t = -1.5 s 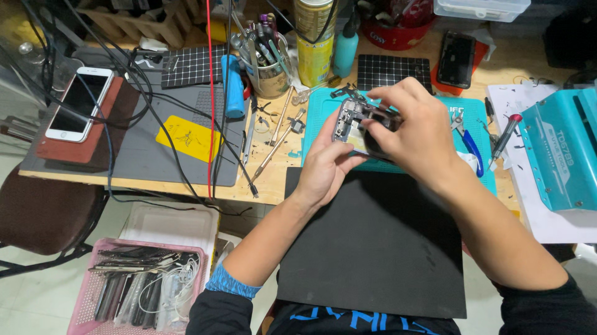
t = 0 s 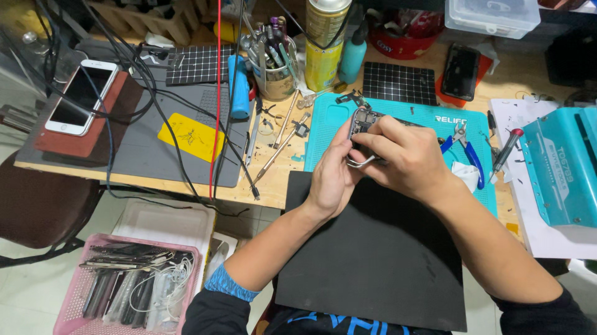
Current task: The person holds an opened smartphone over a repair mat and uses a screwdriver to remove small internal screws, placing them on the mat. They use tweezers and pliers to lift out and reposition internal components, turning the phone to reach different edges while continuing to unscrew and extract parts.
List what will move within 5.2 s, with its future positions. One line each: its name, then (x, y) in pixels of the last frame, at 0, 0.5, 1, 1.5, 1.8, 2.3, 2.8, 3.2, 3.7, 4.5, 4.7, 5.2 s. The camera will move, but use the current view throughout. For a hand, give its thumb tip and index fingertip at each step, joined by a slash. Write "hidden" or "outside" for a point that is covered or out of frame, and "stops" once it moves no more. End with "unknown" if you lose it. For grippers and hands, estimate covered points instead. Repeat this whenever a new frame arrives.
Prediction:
opened smartphone chassis: (384, 142) (383, 143) (381, 141) (383, 142) (379, 139) (382, 142) (382, 143) (389, 138) (393, 138) (384, 151) (380, 153) (382, 167)
curved metal tweezers: hidden hidden hidden hidden hidden hidden hidden hidden hidden (404, 134) (417, 127) (407, 133)
left hand: (344, 143)/(361, 114) (344, 143)/(361, 115) (344, 142)/(361, 115) (347, 141)/(361, 117) (345, 138)/(361, 113) (346, 141)/(363, 114) (348, 141)/(362, 112) (347, 143)/(362, 112) (346, 142)/(361, 108) (344, 142)/(360, 114) (356, 143)/(360, 115) (367, 143)/(367, 126)
right hand: (354, 154)/(358, 138) (353, 155)/(358, 139) (360, 158)/(360, 140) (358, 157)/(360, 138) (361, 151)/(363, 135) (362, 152)/(362, 140) (359, 154)/(359, 140) (357, 155)/(360, 141) (359, 155)/(362, 138) (380, 134)/(392, 124) (399, 126)/(400, 114) (385, 139)/(388, 122)

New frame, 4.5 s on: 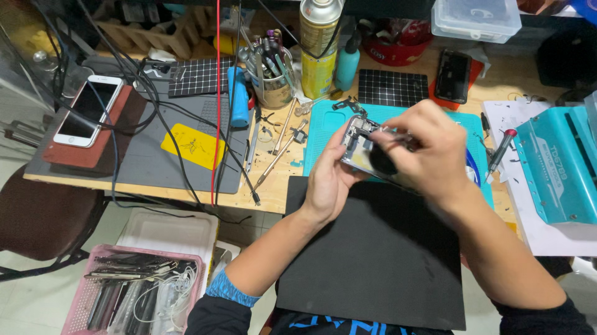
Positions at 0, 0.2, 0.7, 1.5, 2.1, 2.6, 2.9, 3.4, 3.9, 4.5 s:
opened smartphone chassis: (381, 154) (377, 156) (379, 170) (376, 169) (376, 170) (375, 162) (381, 162) stops
curved metal tweezers: (399, 137) (411, 130) (402, 137) (412, 150) (410, 141) (412, 132) (419, 133) (423, 138) stops
left hand: (342, 147)/(357, 119) (353, 147)/(357, 120) (364, 147)/(363, 131) (365, 141)/(366, 132) (370, 157)/(366, 136) (375, 150)/(372, 132) (383, 150)/(381, 132) stops
right hand: (376, 138)/(387, 128) (394, 130)/(394, 119) (381, 143)/(383, 126) (378, 166)/(386, 130) (379, 160)/(383, 145) (387, 152)/(389, 138) stops

